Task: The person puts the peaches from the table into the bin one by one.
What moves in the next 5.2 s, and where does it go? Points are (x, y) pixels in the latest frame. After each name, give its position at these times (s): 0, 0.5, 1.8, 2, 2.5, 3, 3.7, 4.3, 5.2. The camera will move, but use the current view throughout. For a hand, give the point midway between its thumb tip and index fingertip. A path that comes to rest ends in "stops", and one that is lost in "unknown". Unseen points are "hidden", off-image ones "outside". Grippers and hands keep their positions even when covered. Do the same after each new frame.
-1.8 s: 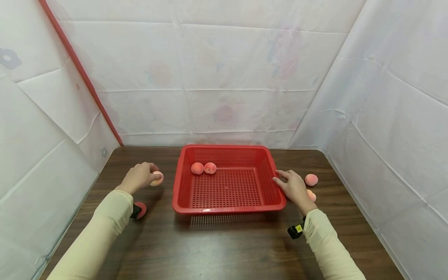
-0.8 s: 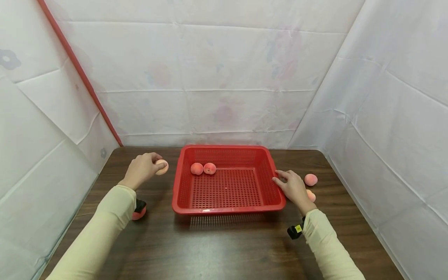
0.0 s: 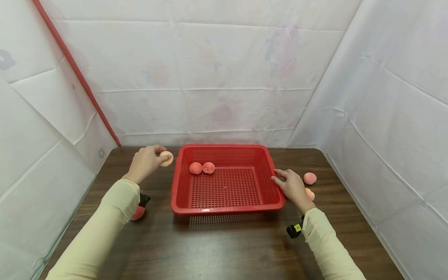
pale yellow peach: (166, 159) (173, 157) (191, 150) (195, 149) (202, 152) (208, 155) (212, 158) (217, 163) (221, 168)
left hand: (161, 154) (168, 153) (186, 147) (191, 147) (199, 148) (205, 151) (209, 155) (214, 160) (219, 165)

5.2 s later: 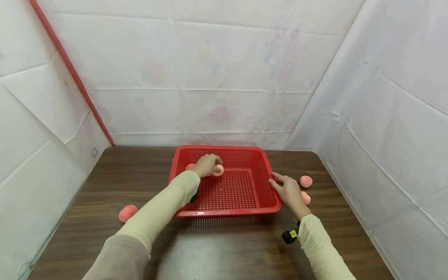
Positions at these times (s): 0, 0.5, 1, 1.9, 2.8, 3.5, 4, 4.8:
left hand: (216, 167) (216, 168) (216, 168) (214, 165) (209, 156) (204, 151) (195, 150) (178, 152)

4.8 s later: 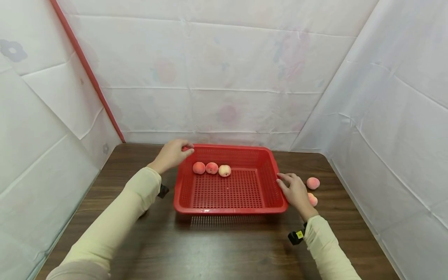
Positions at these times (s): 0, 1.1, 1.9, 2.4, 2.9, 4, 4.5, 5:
pink-red peach: (139, 208) (139, 208) (139, 208) (139, 208) (139, 208) (137, 208) (139, 205) (141, 199)
left hand: (187, 150) (172, 159) (157, 175) (145, 185) (141, 196) (135, 205) (137, 201) (139, 194)

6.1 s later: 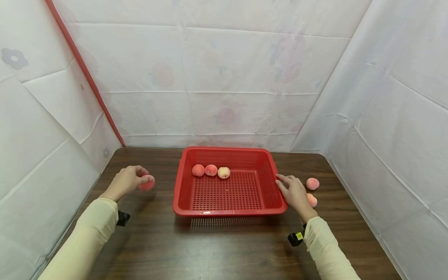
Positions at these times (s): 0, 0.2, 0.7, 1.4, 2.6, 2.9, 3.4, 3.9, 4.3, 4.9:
pink-red peach: (146, 183) (149, 177) (160, 167) (171, 159) (193, 150) (198, 151) (206, 151) (216, 155) (222, 158) (232, 164)
left hand: (143, 178) (145, 173) (155, 162) (165, 153) (188, 145) (194, 146) (201, 146) (212, 151) (218, 154) (229, 161)

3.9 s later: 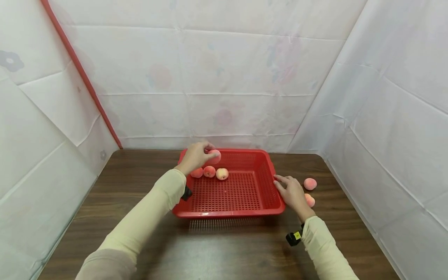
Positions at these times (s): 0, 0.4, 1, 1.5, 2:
pink-red peach: (214, 156) (220, 159) (230, 165) (234, 170) (235, 174)
left hand: (210, 152) (216, 155) (227, 162) (233, 167) (233, 170)

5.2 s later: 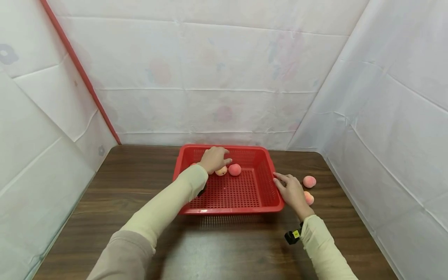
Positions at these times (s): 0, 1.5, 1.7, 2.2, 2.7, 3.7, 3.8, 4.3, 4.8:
left hand: (225, 157) (203, 149) (198, 149) (186, 151) (180, 155) (173, 163) (173, 165) (172, 168) (172, 169)

